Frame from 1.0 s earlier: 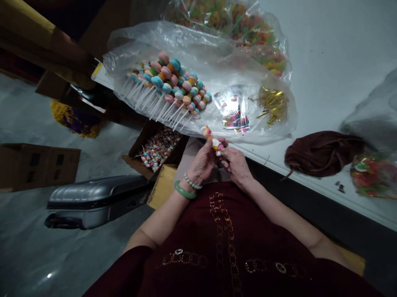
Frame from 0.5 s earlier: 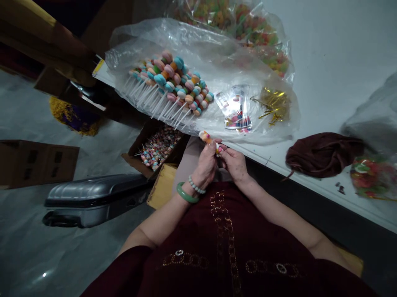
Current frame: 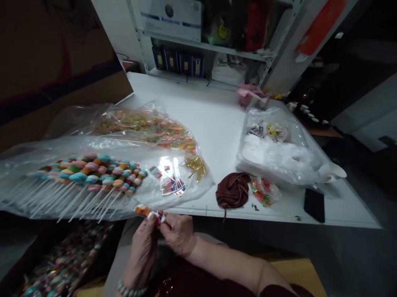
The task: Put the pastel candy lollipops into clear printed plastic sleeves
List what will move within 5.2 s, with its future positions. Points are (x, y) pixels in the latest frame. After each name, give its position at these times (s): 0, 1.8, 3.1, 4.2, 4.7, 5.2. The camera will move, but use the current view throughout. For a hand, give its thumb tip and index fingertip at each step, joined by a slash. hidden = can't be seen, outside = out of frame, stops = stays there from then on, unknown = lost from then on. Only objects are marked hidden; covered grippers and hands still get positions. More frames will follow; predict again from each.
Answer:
pastel lollipop in printed sleeve: (150, 214) (137, 221) (139, 218) (135, 222) (133, 221) (135, 212)
left hand: (155, 215)/(157, 215) (150, 219)/(151, 219) (141, 219)/(150, 217) (149, 235)/(152, 241) (146, 232)/(148, 235) (143, 226)/(148, 224)
right hand: (159, 225)/(161, 230) (153, 225)/(156, 232) (150, 222)/(156, 230) (151, 231)/(152, 235) (152, 234)/(154, 237) (156, 227)/(154, 231)

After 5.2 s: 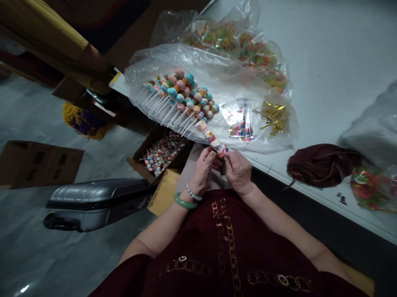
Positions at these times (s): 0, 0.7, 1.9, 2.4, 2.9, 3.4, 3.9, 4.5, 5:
pastel lollipop in printed sleeve: (211, 138) (205, 146) (206, 149) (227, 143) (214, 140) (213, 140) (214, 139) (217, 139) (237, 160)
gold twist tie: hidden hidden hidden hidden hidden hidden (267, 116) (213, 151) (218, 160)
left hand: (218, 152)/(219, 153) (220, 149)/(223, 151) (222, 158)/(226, 155) (223, 156)/(223, 162) (211, 151)/(211, 159) (212, 150)/(211, 158) (213, 151)/(213, 157) (216, 150)/(214, 159) (223, 164)/(220, 172)
right hand: (225, 158)/(221, 161) (219, 160)/(220, 154) (217, 158)/(219, 166) (224, 142)/(227, 143) (273, 123)/(269, 124) (273, 122)/(269, 127) (263, 123)/(261, 122) (220, 156)/(218, 158) (218, 172)/(216, 158)

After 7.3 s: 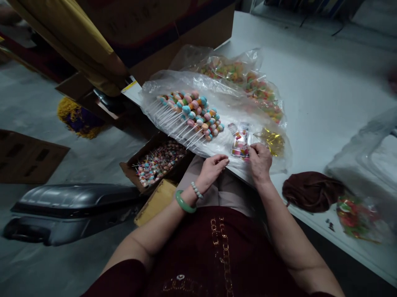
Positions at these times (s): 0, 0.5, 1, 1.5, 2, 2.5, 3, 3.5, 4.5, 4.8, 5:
clear printed plastic sleeve: (240, 144) (214, 161) (166, 149) (161, 149) (189, 150) (210, 156) (211, 159) (210, 157) (192, 154) (192, 154) (196, 155)
pastel candy lollipop: hidden hidden (184, 107) (186, 116) (218, 162) (233, 170) (227, 170) (222, 168) (210, 168) stops
left hand: (231, 161)/(230, 161) (219, 156)/(219, 158) (171, 143)/(173, 146) (170, 148)/(173, 150) (192, 148)/(192, 150) (215, 154)/(213, 155) (222, 158)/(221, 162) (222, 161)/(221, 165) (204, 150)/(205, 151) (207, 153)/(207, 154) (211, 154)/(211, 156)
right hand: (247, 148)/(246, 151) (220, 160)/(223, 165) (172, 117)/(176, 119) (180, 134)/(186, 137) (239, 187)/(237, 186) (256, 195)/(249, 190) (246, 192)/(243, 196) (241, 194)/(234, 189) (228, 184)/(226, 187) (230, 183)/(227, 185) (232, 187)/(227, 188)

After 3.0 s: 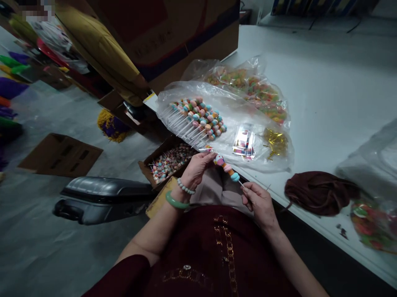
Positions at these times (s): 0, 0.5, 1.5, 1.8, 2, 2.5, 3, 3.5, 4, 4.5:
clear printed plastic sleeve: (208, 153) (208, 152) (194, 150) (194, 150) (197, 151) (206, 157) (205, 156) (209, 158) (215, 157) (214, 160)
pastel candy lollipop: (225, 166) (221, 164) (210, 164) (212, 164) (212, 162) (211, 162) (212, 161) (212, 162) (217, 158) (214, 160)
left hand: (218, 153)/(218, 157) (219, 155)/(219, 160) (204, 147)/(206, 148) (207, 148)/(207, 151) (210, 150)/(211, 153) (212, 152)/(218, 160) (208, 150)/(216, 157) (210, 151)/(216, 158) (218, 155)/(223, 163) (218, 157)/(216, 158)
right hand: (242, 186)/(240, 190) (238, 188)/(232, 185) (225, 179)/(225, 182) (228, 179)/(226, 181) (230, 182)/(226, 184) (223, 177)/(221, 181) (225, 179)/(222, 166) (223, 181)/(216, 170) (226, 173)/(226, 176) (223, 173)/(226, 177)

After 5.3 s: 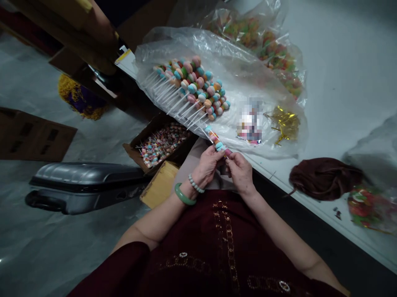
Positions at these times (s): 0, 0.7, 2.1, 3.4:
clear printed plastic sleeve: (216, 141) (213, 145) (229, 140) (233, 141)
pastel candy lollipop: (216, 141) (213, 145) (229, 140) (233, 141)
gold twist tie: hidden hidden (282, 135) (245, 148)
left hand: (228, 149)/(224, 149) (225, 150)/(228, 156) (222, 152)/(218, 158) (229, 154)/(224, 159)
right hand: (229, 161)/(228, 161) (226, 167)/(221, 165) (275, 138)/(277, 139) (251, 151)/(245, 150)

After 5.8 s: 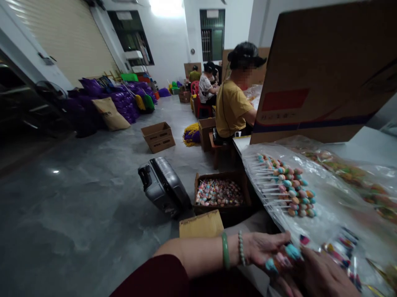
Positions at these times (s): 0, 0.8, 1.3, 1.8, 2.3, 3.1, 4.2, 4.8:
clear printed plastic sleeve: (283, 259) (215, 193) hidden hidden hidden hidden hidden hidden
pastel candy lollipop: (283, 259) (215, 193) hidden hidden hidden hidden hidden hidden
clear printed plastic sleeve: hidden (342, 244) (338, 246) (338, 248) (310, 247) (266, 200) (304, 222) (292, 213)
pastel candy lollipop: hidden hidden hidden hidden hidden (297, 199) (317, 256) (327, 241)
left hand: (295, 229)/(297, 261) (238, 199)/(233, 191) (285, 242)/(284, 242) (302, 256)/(303, 259) (321, 246)/(315, 245) (273, 205)/(267, 204) (312, 221)/(301, 217) (299, 218)/(292, 219)
right hand: (296, 256)/(298, 246) (307, 246)/(301, 246) (345, 260)/(340, 259) (347, 253)/(340, 250) (320, 261)/(312, 252) (282, 194)/(287, 198) (317, 292)/outside (329, 269)/(320, 275)

